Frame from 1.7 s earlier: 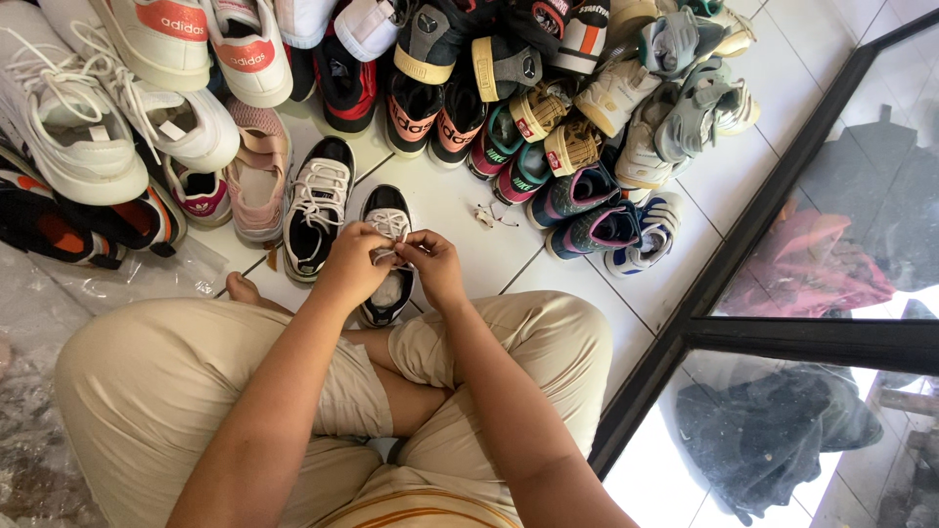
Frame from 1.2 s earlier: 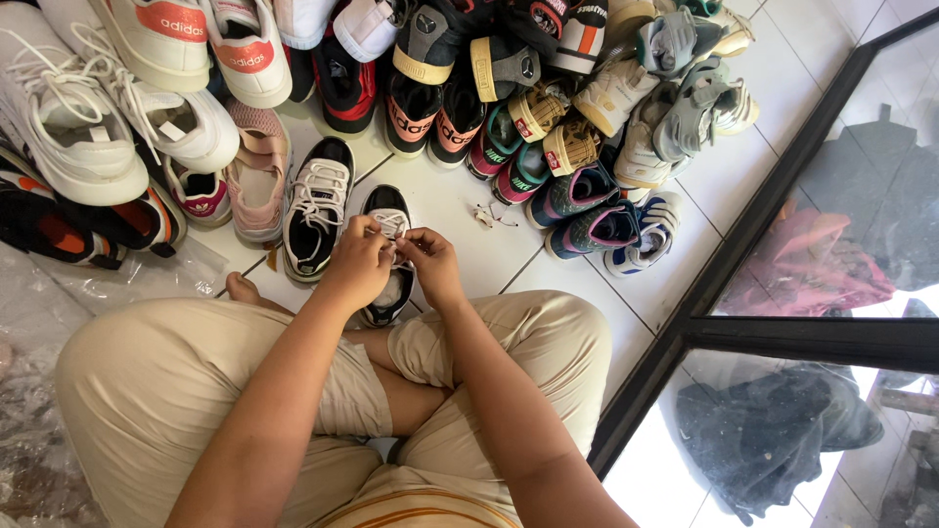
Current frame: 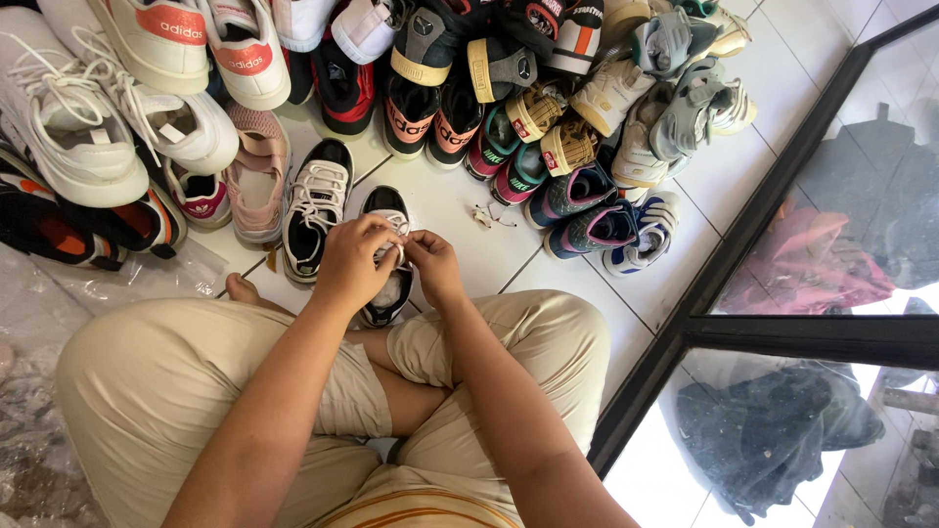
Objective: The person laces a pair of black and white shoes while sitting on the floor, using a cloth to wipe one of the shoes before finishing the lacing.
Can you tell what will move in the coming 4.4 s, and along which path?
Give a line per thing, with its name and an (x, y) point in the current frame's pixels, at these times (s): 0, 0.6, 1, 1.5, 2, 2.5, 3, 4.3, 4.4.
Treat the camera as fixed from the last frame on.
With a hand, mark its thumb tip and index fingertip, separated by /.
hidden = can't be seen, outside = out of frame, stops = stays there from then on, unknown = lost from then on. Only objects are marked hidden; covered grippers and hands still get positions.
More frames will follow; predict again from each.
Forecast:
white shoelace: (396, 241) (383, 244) (386, 250) (385, 259) (387, 251) (387, 251) (386, 263) stops
left hand: (394, 249)/(395, 245) (336, 227)/(353, 232) (323, 231)/(339, 235) (341, 225)/(327, 213) (382, 266)/(377, 258) (363, 242)/(359, 229) (311, 197)/(313, 217) (330, 265)/(322, 281) (329, 265)/(322, 286)
right hand: (399, 240)/(399, 240) (406, 241)/(409, 244) (426, 242)/(429, 243) (416, 249)/(422, 246) (394, 262)/(398, 261) (410, 257)/(410, 257) (446, 234)/(446, 231) (442, 266)/(443, 264) (441, 267)/(442, 267)

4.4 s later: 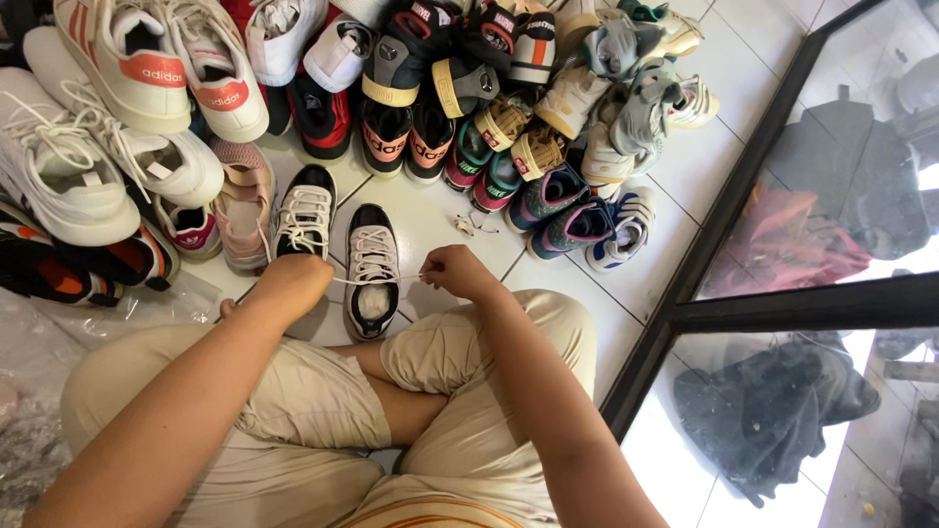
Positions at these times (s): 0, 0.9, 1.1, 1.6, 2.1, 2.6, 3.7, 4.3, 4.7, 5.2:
white shoelace: (374, 279) (371, 260) (374, 262) (373, 257) (366, 262) (374, 258) (376, 273) (379, 270) (378, 261) (375, 258)
left hand: (315, 283)/(310, 303) (358, 250)/(361, 245) (366, 249)/(373, 245) (361, 241)/(369, 240) (321, 241)/(318, 240) (364, 238)/(375, 236) (348, 244)/(357, 245) (373, 260)/(378, 263) (369, 244)/(376, 242) (370, 242)/(377, 238)
right hand: (425, 277)/(426, 277) (386, 245)/(385, 250) (387, 250)/(386, 251) (387, 252)/(384, 245) (389, 251)/(385, 245) (385, 258)/(384, 246) (423, 277)/(425, 280) (389, 249)/(394, 256) (393, 242)/(386, 251) (379, 254)/(376, 247)

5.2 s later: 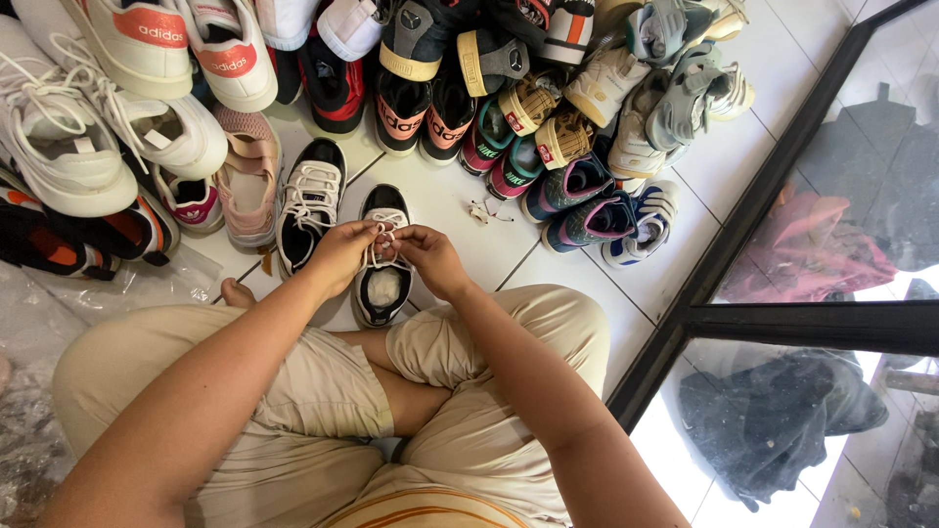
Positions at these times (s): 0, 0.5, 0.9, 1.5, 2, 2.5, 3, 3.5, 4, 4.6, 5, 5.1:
left hand: (379, 228)/(387, 223) (381, 231)/(390, 224) (384, 239)/(381, 225) (389, 239)/(388, 235) (378, 240)/(379, 243) (381, 256)/(377, 252) (391, 265)/(377, 260) (395, 259)/(382, 243) (384, 246)/(374, 238) (354, 252)/(345, 255) (349, 252)/(339, 251) (352, 256)/(345, 243)
right hand: (389, 242)/(386, 234) (382, 252)/(386, 242) (382, 255)/(383, 233) (382, 244)/(391, 238) (376, 253)/(384, 249) (386, 242)/(392, 240) (391, 239)/(395, 239) (398, 240)/(399, 243) (397, 234)/(399, 238) (416, 250)/(422, 256) stops

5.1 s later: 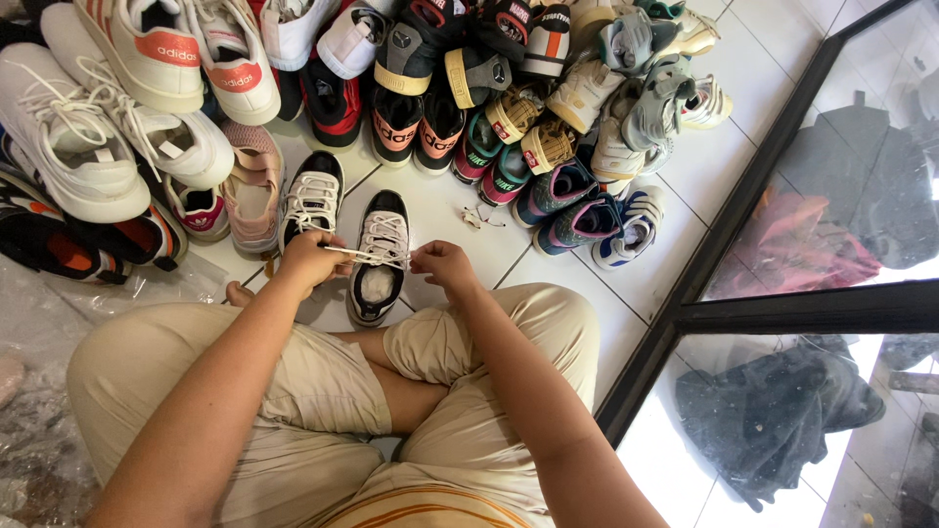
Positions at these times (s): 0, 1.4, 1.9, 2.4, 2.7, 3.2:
black and white sneaker: (380, 258) (380, 258) (390, 253) (438, 223) (436, 221) (436, 210)
black and white sneaker: (311, 214) (311, 214) (311, 214) (314, 216) (313, 219) (372, 245)
white shoelace: (379, 257) (378, 257) (440, 212) stops
left hand: (350, 256)/(344, 245) (351, 281)/(338, 276) (389, 291)/(367, 271) (295, 233)/(292, 206) (294, 230)/(289, 204) (353, 255)/(345, 236)
right hand: (411, 253)/(417, 257) (406, 265)/(422, 251) (409, 268)/(415, 247) (473, 233)/(466, 215) (474, 228)/(470, 213) (413, 235)/(410, 224)

